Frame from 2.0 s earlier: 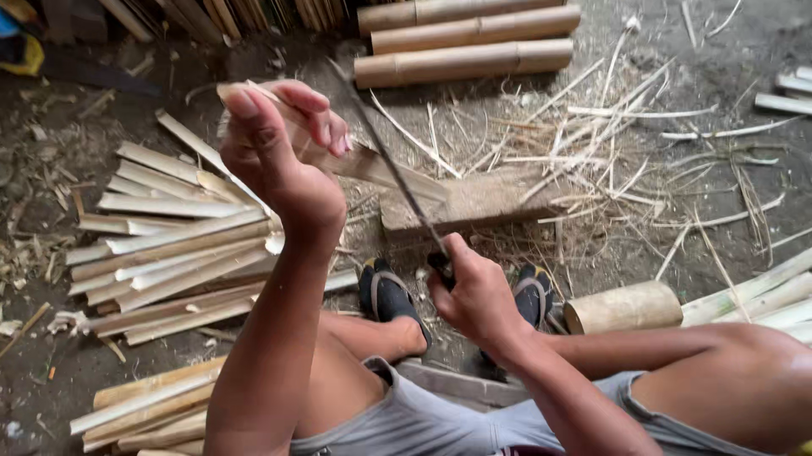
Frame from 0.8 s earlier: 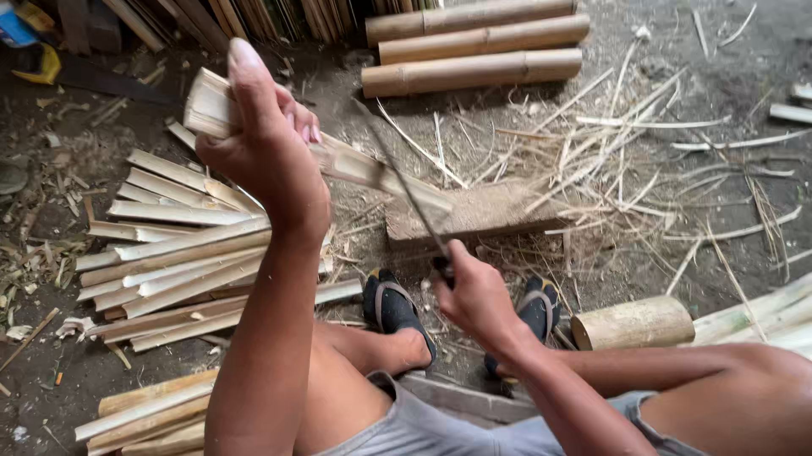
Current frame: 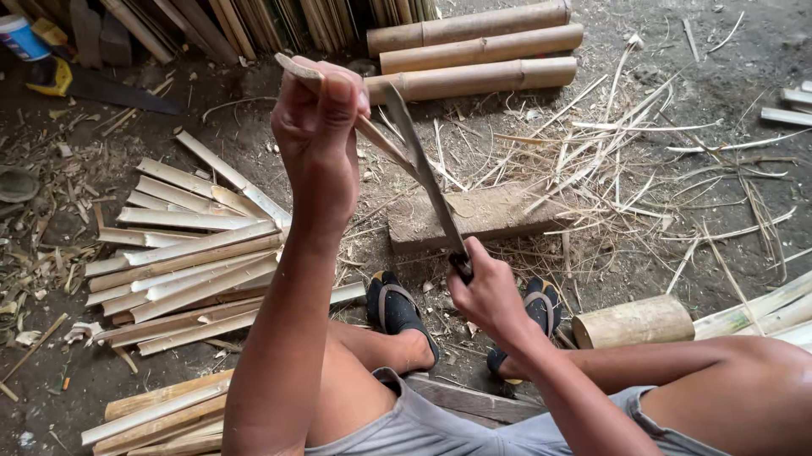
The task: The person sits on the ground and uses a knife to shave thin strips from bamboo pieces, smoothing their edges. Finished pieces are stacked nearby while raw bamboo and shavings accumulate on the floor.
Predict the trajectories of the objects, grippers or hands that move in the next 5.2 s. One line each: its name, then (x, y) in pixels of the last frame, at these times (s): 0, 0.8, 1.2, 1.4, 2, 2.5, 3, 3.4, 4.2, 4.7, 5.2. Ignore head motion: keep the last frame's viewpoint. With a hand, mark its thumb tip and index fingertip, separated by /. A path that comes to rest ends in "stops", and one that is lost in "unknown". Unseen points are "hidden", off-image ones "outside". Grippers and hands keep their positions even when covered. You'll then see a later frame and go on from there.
long knife with black handle: (429, 184) (467, 214) (459, 218) (442, 208) (235, 280) (195, 300) (186, 285) (213, 205) (509, 188) (492, 174) (476, 161)
split bamboo slat: (374, 134) (341, 126) (319, 104) (295, 131) (202, 313) (178, 402) stops
split bamboo slat: (241, 322) (241, 322) (241, 322) (241, 322) (241, 322) (241, 322) (230, 345) (128, 182) (451, 125) (413, 162) (423, 167)
left hand: (333, 88)/(347, 101) (266, 42)/(286, 66) (364, 114)/(363, 123) (383, 148)/(375, 158) (236, 309)/(237, 319) (226, 303)/(221, 306) (200, 335)/(198, 340) (116, 196)/(124, 195) (517, 12)/(493, 14) (441, 96)/(461, 108) (450, 119)/(469, 125)
right hand: (459, 274)/(464, 267) (475, 261)/(483, 246) (469, 264)/(478, 255) (455, 258)/(461, 249) (290, 294)/(292, 281) (247, 315)/(254, 302) (242, 306)/(252, 294) (266, 253)/(280, 242) (518, 254)/(526, 250) (530, 281)/(544, 275) (519, 284)/(531, 273)

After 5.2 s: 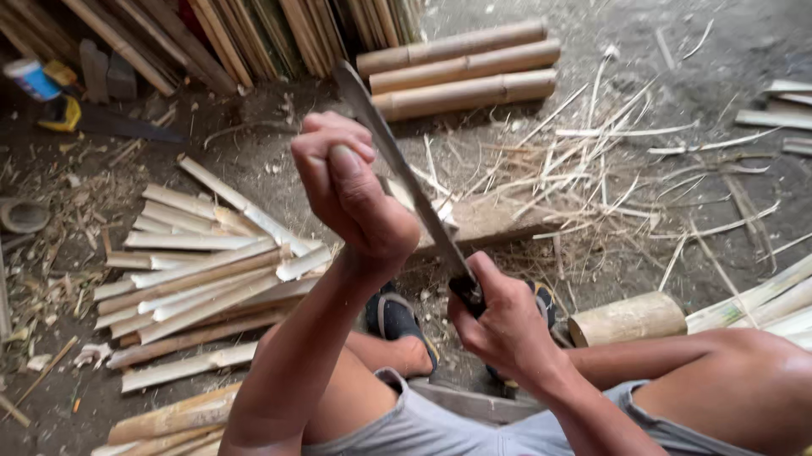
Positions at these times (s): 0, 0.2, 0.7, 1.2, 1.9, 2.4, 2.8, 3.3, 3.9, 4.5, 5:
long knife with black handle: (410, 185) (428, 211) (428, 212) (397, 186) (437, 231) (456, 226) (386, 188) (372, 195) (417, 193) (430, 226) (454, 234)
split bamboo slat: (393, 190) (380, 202) (379, 195) (369, 187) (348, 191) (351, 184) (353, 208) (360, 223) (366, 204) (360, 191) (348, 183)
left hand: (335, 158)/(355, 161) (334, 157)/(352, 163) (320, 139)/(338, 148) (315, 136)/(334, 145) (261, 128)/(289, 142) (254, 116)/(294, 133) (310, 165)/(321, 180) (311, 173)/(316, 187) (311, 158)/(318, 178) (296, 147)/(308, 163) (267, 129)/(278, 148)
right hand: (453, 292)/(465, 281) (456, 283)/(466, 273) (456, 286)/(464, 271) (445, 281)/(454, 272) (452, 273)/(457, 258) (472, 275)/(478, 264) (433, 289)/(446, 274) (425, 278)/(436, 258) (450, 276)/(457, 260) (447, 263)/(455, 256) (458, 251)/(467, 240)

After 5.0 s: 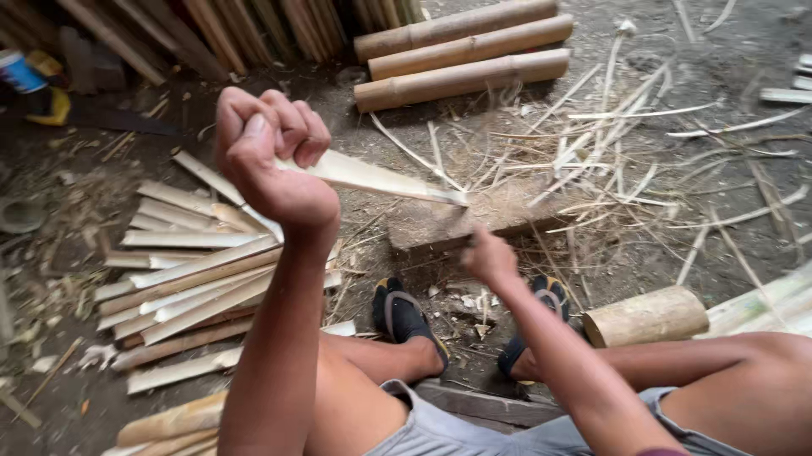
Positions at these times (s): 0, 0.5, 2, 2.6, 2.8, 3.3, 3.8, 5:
long knife with black handle: (462, 225) (501, 227) (465, 212) (419, 228) (487, 218) (465, 221) (457, 208) (486, 226)
split bamboo slat: (353, 172) (361, 173) (353, 170) (342, 178) (341, 181) (346, 175) (370, 157) (387, 172)
left hand: (262, 121)/(274, 142) (215, 109)/(283, 149) (249, 106)/(284, 153) (223, 111)/(266, 160) (209, 112)/(255, 164) (244, 101)/(277, 154) (335, 139)/(345, 140) (328, 120)/(341, 145)
right hand: (465, 243)/(476, 232) (515, 271)/(520, 247) (485, 261)/(490, 250) (450, 281)/(451, 259) (492, 259)/(502, 249) (475, 263)/(478, 246) (491, 280)/(498, 276) (497, 270)/(503, 259)

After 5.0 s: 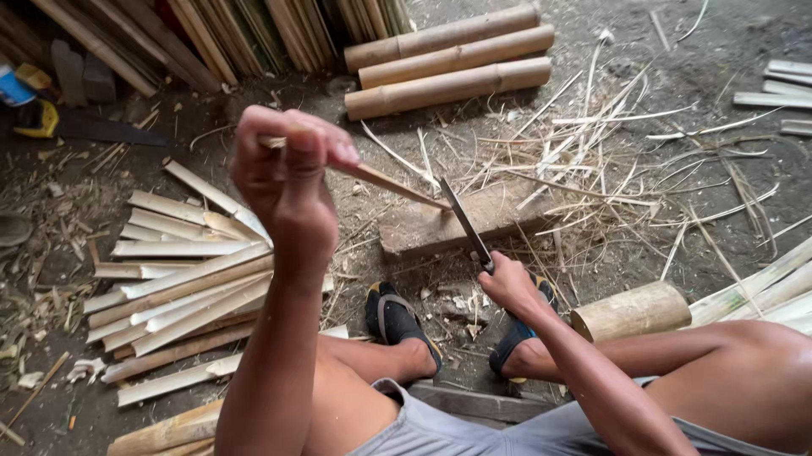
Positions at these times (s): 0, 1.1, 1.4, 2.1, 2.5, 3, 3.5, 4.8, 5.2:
long knife with black handle: (467, 225) (406, 186) (396, 192) (455, 220) (467, 231) (542, 209) (472, 224) (303, 208) (344, 214)
split bamboo slat: (362, 172) (327, 164) (321, 159) (312, 159) (386, 169) (365, 124) (297, 139) (288, 199) (272, 201)
left hand: (300, 122)/(315, 147) (252, 108)/(275, 141) (243, 99)/(265, 133) (181, 85)/(218, 124) (271, 130)/(333, 104) (385, 158)/(389, 147) (337, 129)/(355, 134) (197, 152)/(213, 149) (172, 139)/(200, 148)
right hand: (479, 268)/(484, 258) (438, 265)/(448, 249) (445, 285)/(448, 273) (470, 264)/(474, 254) (479, 272)/(484, 266) (523, 250)/(533, 245) (493, 289)/(494, 261) (395, 303)/(397, 278) (408, 291)/(409, 275)

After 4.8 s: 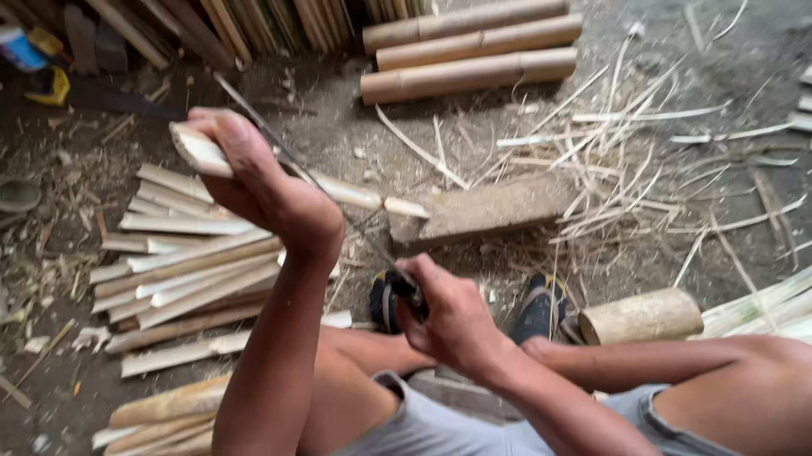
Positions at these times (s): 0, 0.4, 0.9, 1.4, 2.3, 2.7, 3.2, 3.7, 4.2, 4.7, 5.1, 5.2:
long knife with black handle: (324, 193) (363, 201) (424, 225) (382, 198) (433, 223) (451, 232) (453, 233) (413, 207) (459, 224) (422, 208) (444, 236) (419, 194)
split bamboo slat: (311, 181) (295, 182) (286, 170) (319, 202) (298, 183) (335, 190) (336, 191) (343, 191) (309, 175) (318, 173) (338, 147) (341, 145)
left hand: (224, 128)/(240, 126) (200, 113)/(227, 124) (214, 104)/(254, 134) (253, 151)/(275, 182) (189, 112)/(245, 154) (257, 147)/(304, 169) (259, 120)/(307, 176) (304, 127)/(308, 183) (231, 103)/(249, 159) (240, 83)/(275, 143) (295, 114)/(325, 109) (322, 128)/(333, 128)
right hand: (410, 294)/(414, 270) (422, 283)/(425, 268) (450, 274)/(458, 261) (406, 284)/(418, 269) (449, 271)/(459, 260) (470, 285)/(480, 279) (459, 277)/(470, 269) (434, 288)/(446, 278) (468, 270)/(479, 259) (442, 273)/(449, 261) (467, 288)/(471, 280) (457, 286)/(465, 278)

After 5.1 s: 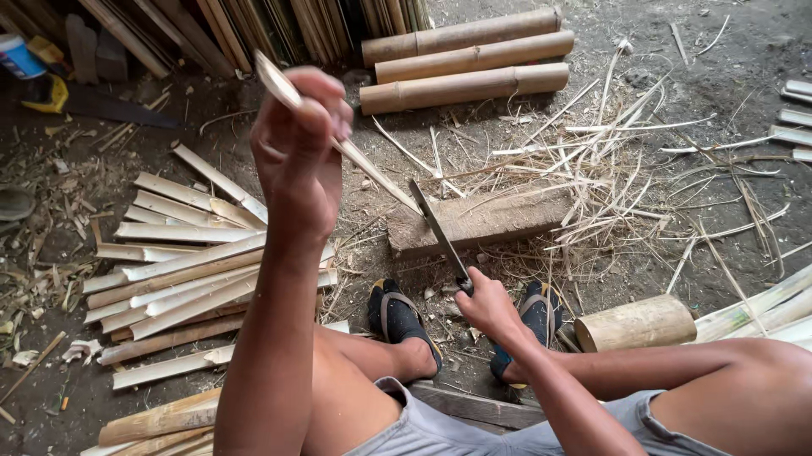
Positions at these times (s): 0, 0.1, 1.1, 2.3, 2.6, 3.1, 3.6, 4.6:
long knife with black handle: (440, 236) (417, 194) (417, 182) (444, 232) (442, 228) (259, 258) (242, 318) (426, 140)
split bamboo slat: (343, 143) (347, 139) (351, 145) (322, 137) (327, 122) (159, 318) (198, 402) outside
split bamboo slat: (216, 357) (216, 357) (216, 357) (216, 357) (216, 357) (216, 357) (216, 357) (337, 154)
left hand: (301, 109)/(329, 105) (329, 123)/(337, 124) (341, 115)/(342, 127) (298, 83)/(308, 91) (392, 157)/(388, 169) (209, 304)/(215, 308) (238, 350)/(230, 344) outside
right hand: (464, 287)/(467, 279) (455, 284)/(462, 277) (451, 281)/(457, 273) (460, 275)/(465, 262) (455, 276)/(459, 265) (318, 292)/(319, 281) (282, 326)/(288, 318) (450, 222)/(464, 220)

